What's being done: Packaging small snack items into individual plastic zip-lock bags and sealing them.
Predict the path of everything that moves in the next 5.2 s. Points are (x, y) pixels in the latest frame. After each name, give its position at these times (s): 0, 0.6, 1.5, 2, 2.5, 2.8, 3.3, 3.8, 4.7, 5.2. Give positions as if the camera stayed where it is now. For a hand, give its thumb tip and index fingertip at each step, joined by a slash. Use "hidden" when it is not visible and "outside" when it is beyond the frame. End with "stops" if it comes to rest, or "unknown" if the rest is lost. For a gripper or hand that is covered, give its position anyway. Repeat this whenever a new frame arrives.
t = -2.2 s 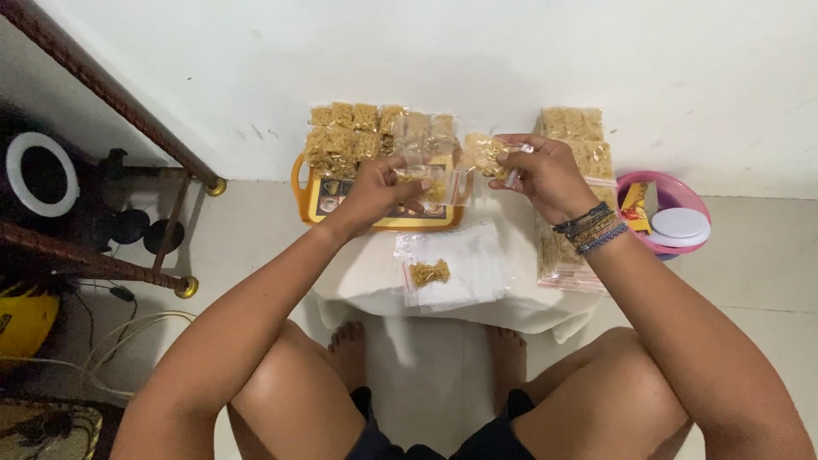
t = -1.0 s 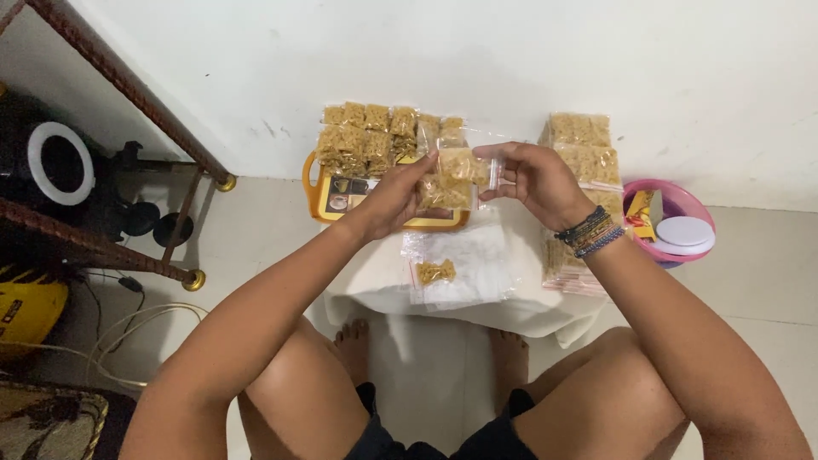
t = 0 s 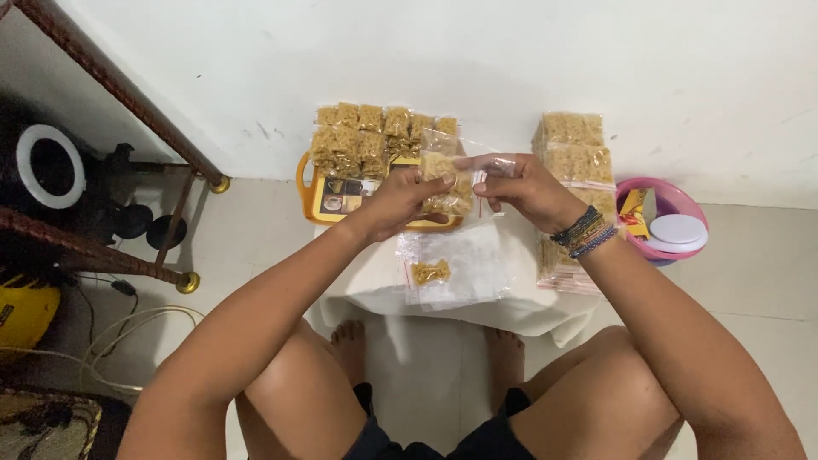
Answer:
large clear zip-lock bag: (456, 176) (452, 175) (445, 173) (446, 178) (448, 176) (447, 174) (381, 122) (363, 111) (358, 107) (388, 120)
left hand: (449, 181)/(451, 181) (433, 172)/(436, 175) (440, 179)/(435, 178) (437, 170)/(429, 177) (432, 142)/(426, 169) (433, 157)/(425, 175) (356, 105)/(371, 115) (329, 94)/(350, 108) (335, 96)/(346, 120) (362, 102)/(351, 135)
right hand: (478, 189)/(463, 164) (482, 187)/(470, 160) (473, 190)/(464, 154) (471, 185)/(464, 159) (468, 182)/(461, 152) (469, 181)/(464, 149) (477, 153)/(472, 139) (391, 160)/(389, 145) (405, 142)/(407, 137) (460, 127)/(482, 129)

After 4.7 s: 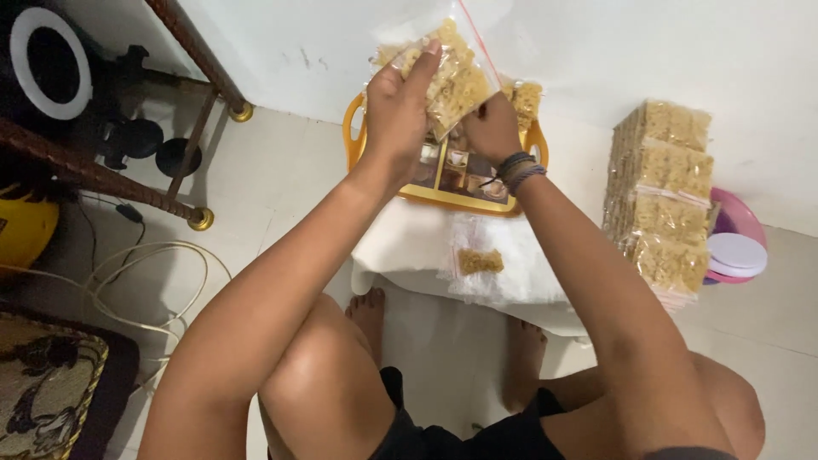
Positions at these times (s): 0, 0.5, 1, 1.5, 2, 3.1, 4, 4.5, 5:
large clear zip-lock bag: (455, 72) (489, 96) (517, 124) (529, 138) (511, 140) (503, 124) (517, 146) (525, 159) (529, 158)
small yellow snack packets: hidden (571, 116) (637, 125) (641, 129) (641, 127) (628, 123) (624, 127) (620, 137) (624, 136)
left hand: (431, 54)/(435, 86) (464, 68)/(437, 106) (510, 121)/(489, 119) (537, 135)/(514, 135) (500, 140)/(487, 132) (493, 133)/(483, 121) (514, 144)/(496, 148) (527, 149)/(510, 152) (530, 149)/(508, 146)
right hand: (468, 113)/(470, 106) (554, 111)/(575, 116) (626, 115)/(655, 110) (665, 107)/(661, 94) (649, 118)/(656, 93) (650, 110)/(644, 125) (658, 104)/(648, 127) (637, 119)/(644, 130) (626, 131)/(635, 134)

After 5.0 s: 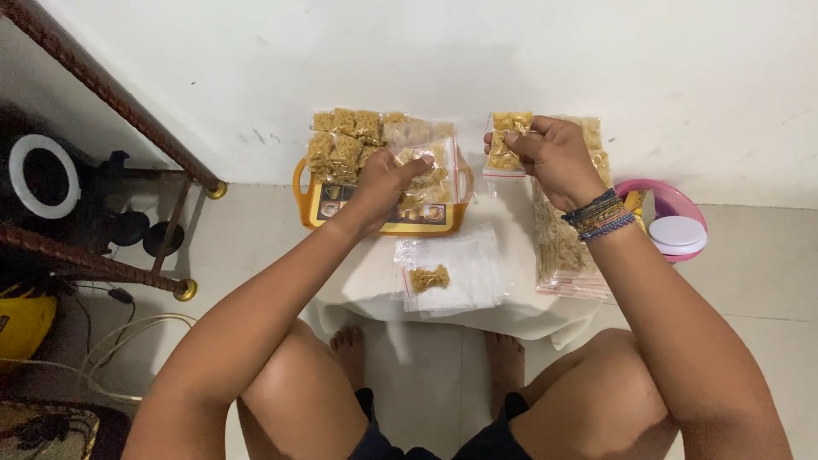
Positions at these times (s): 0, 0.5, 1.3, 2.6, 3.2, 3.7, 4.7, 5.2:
large clear zip-lock bag: (435, 170) (435, 172) (436, 169) (438, 177) (437, 175) (444, 177) stops
small yellow snack packets: (509, 142) (508, 147) (506, 140) (461, 155) (448, 155) (441, 151) (434, 154) (430, 151)
left hand: (431, 162)/(418, 164) (433, 163)/(416, 170) (422, 153)/(418, 158) (425, 146)/(425, 163) (442, 170)/(430, 161) (436, 179)/(431, 169) (451, 166)/(435, 176) (442, 162)/(439, 169)
right hand: (509, 137)/(516, 139) (514, 121)/(517, 129) (513, 141)/(516, 120) (489, 161)/(490, 143) (478, 158)/(471, 155) (479, 170)/(467, 155) (479, 184)/(460, 159) (485, 185)/(467, 153)

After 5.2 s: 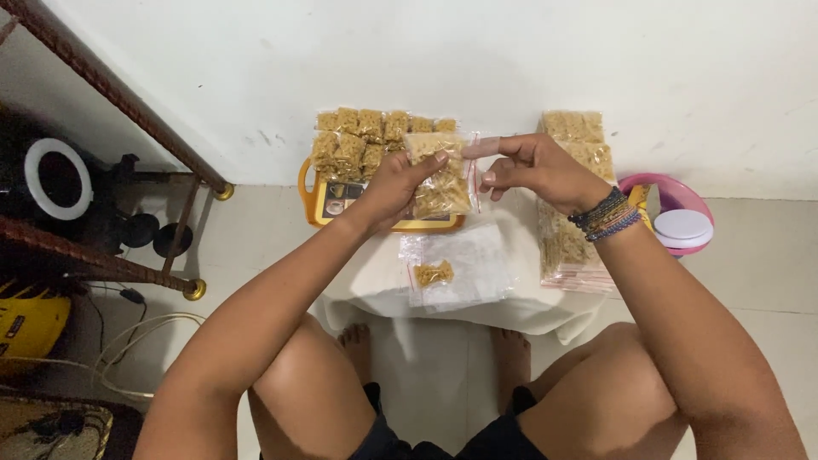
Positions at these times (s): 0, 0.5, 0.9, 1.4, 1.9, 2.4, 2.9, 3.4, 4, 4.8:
large clear zip-lock bag: (447, 175) (445, 173) (450, 172) (453, 175) (456, 176) (454, 173) (450, 174) (447, 166) (456, 161) (451, 168)
left hand: (445, 159)/(442, 166) (451, 155)/(440, 168) (446, 155)/(440, 161) (442, 170)/(434, 170) (442, 151)/(424, 177) (453, 169)/(428, 175) (462, 180)/(440, 168) (450, 155)/(434, 151) (437, 151)/(427, 168) (464, 162)/(449, 162)
right hand: (488, 181)/(470, 150) (494, 163)/(479, 140) (477, 164)/(479, 154) (478, 164)/(479, 156) (482, 162)/(481, 152) (484, 159)/(484, 147) (489, 173)/(480, 139) (473, 163)/(480, 146) (477, 157)/(483, 142) (483, 156)/(480, 137)

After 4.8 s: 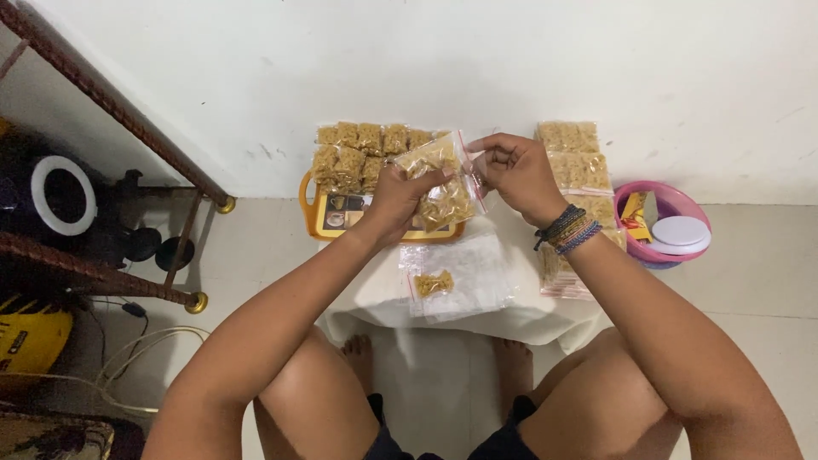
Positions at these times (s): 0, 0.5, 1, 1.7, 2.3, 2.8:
large clear zip-lock bag: (445, 179) (448, 176) (450, 151) (463, 139) (480, 137) (469, 168)
left hand: (457, 173)/(443, 174) (449, 167)/(438, 177) (428, 152)/(418, 168) (437, 122)/(444, 147) (439, 162)/(446, 170) (452, 184)/(445, 183)
right hand: (476, 167)/(473, 149) (490, 147)/(482, 140) (466, 166)/(461, 170) (481, 143)/(477, 150) (482, 138)/(487, 131) (479, 168)/(480, 152)

